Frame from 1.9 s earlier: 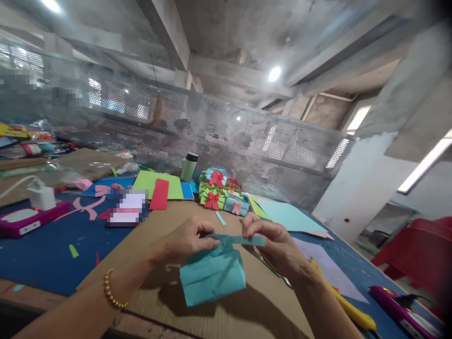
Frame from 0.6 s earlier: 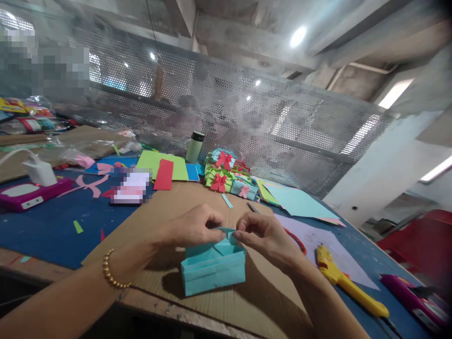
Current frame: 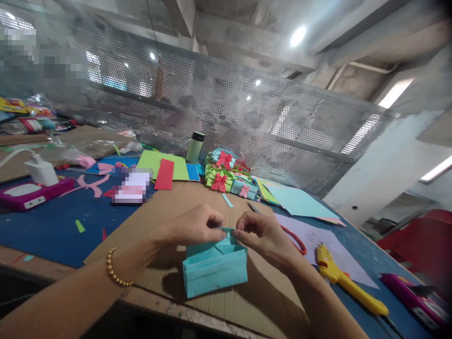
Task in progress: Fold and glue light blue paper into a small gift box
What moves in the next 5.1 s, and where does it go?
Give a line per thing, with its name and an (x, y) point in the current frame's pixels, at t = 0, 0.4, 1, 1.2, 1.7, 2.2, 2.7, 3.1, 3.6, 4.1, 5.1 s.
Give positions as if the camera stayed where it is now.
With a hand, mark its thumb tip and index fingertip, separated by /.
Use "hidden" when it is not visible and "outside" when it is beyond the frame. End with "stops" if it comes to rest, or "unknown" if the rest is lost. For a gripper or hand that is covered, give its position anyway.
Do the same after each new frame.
light blue paper box: (215, 265) (214, 266) (212, 263) (213, 265) (212, 267) (212, 267) (212, 267) (211, 267) (211, 267) (208, 256) (223, 227)
left hand: (223, 237)/(211, 235) (228, 237)/(212, 236) (227, 237)/(211, 236) (229, 237)/(211, 236) (228, 241)/(215, 243) (227, 241)/(212, 242) (219, 240)/(211, 242) (222, 244)/(211, 242) (223, 245)/(213, 245) (228, 244)/(208, 241) (215, 211)/(211, 211)
right hand: (231, 232)/(239, 236) (231, 232)/(238, 237) (239, 222)/(237, 227) (236, 231)/(232, 230) (230, 241)/(233, 244) (233, 238)/(234, 245) (234, 237)/(234, 243) (233, 237)/(232, 244) (233, 238)/(232, 244) (231, 236)/(230, 240) (246, 219)/(249, 224)

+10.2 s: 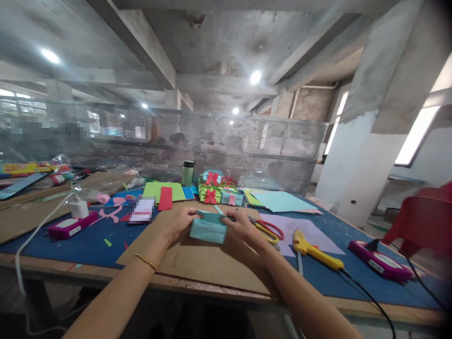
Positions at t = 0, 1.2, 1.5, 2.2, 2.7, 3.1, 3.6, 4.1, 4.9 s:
light blue paper box: (209, 228) (212, 224) (211, 225) (207, 225) (210, 223) (210, 226) (212, 229) (206, 214) (216, 214)
left hand: (205, 217)/(208, 217) (208, 218)/(212, 210) (207, 219)/(212, 215) (206, 216)/(207, 215) (207, 217)/(211, 217) (210, 220)/(213, 219) (210, 223)/(216, 219) (206, 209)/(206, 206) (206, 203)/(207, 203)

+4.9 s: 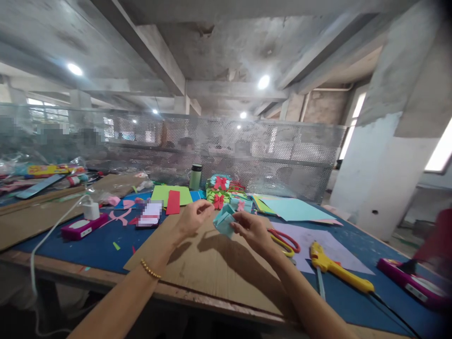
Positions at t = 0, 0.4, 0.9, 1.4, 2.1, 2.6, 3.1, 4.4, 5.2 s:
light blue paper box: (225, 221) (223, 226) (223, 231) (223, 237) (219, 221) (220, 220) stops
left hand: (215, 209)/(216, 210) (219, 219)/(233, 206) (217, 232)/(228, 223) (219, 243)/(225, 234) (226, 224)/(227, 220) (226, 222)/(226, 218) (228, 228)/(232, 224) unknown
right hand: (231, 223)/(232, 224) (229, 228)/(232, 233) (233, 234)/(230, 228) (227, 233)/(218, 217) (229, 224)/(225, 220) (231, 225)/(225, 218) (228, 224)/(224, 215) (228, 223)/(226, 214) (232, 219)/(228, 209)

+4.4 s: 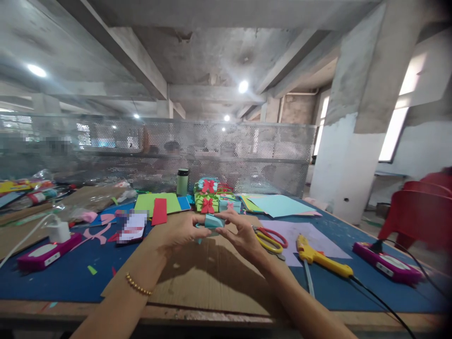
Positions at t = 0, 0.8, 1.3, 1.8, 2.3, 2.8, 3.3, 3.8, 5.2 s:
right hand: (217, 228)/(214, 218) (220, 223)/(216, 213) (221, 221)/(217, 211) (224, 223)/(214, 213) (222, 224)/(213, 214) (224, 222)/(215, 212) (224, 223)/(215, 213) (226, 220)/(219, 208) (226, 224)/(216, 213)

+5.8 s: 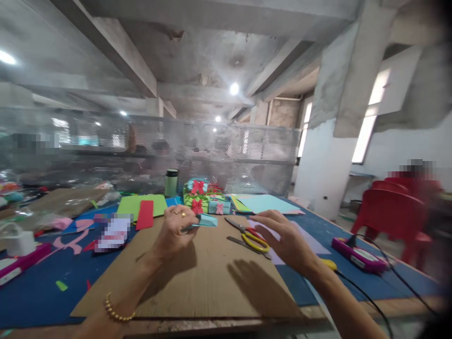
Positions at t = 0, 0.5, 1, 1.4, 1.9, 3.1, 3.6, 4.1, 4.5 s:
yellow hot glue gun: (326, 265) (297, 255) (295, 236) (260, 240) (235, 235) (232, 242) (236, 241) (282, 246) (303, 248)
right hand: (255, 225)/(245, 217) (304, 263)/(299, 258) (295, 245)/(295, 253) (273, 260)/(268, 272) (246, 246)/(250, 263) (243, 253)/(236, 251) (247, 253)/(237, 249) unknown

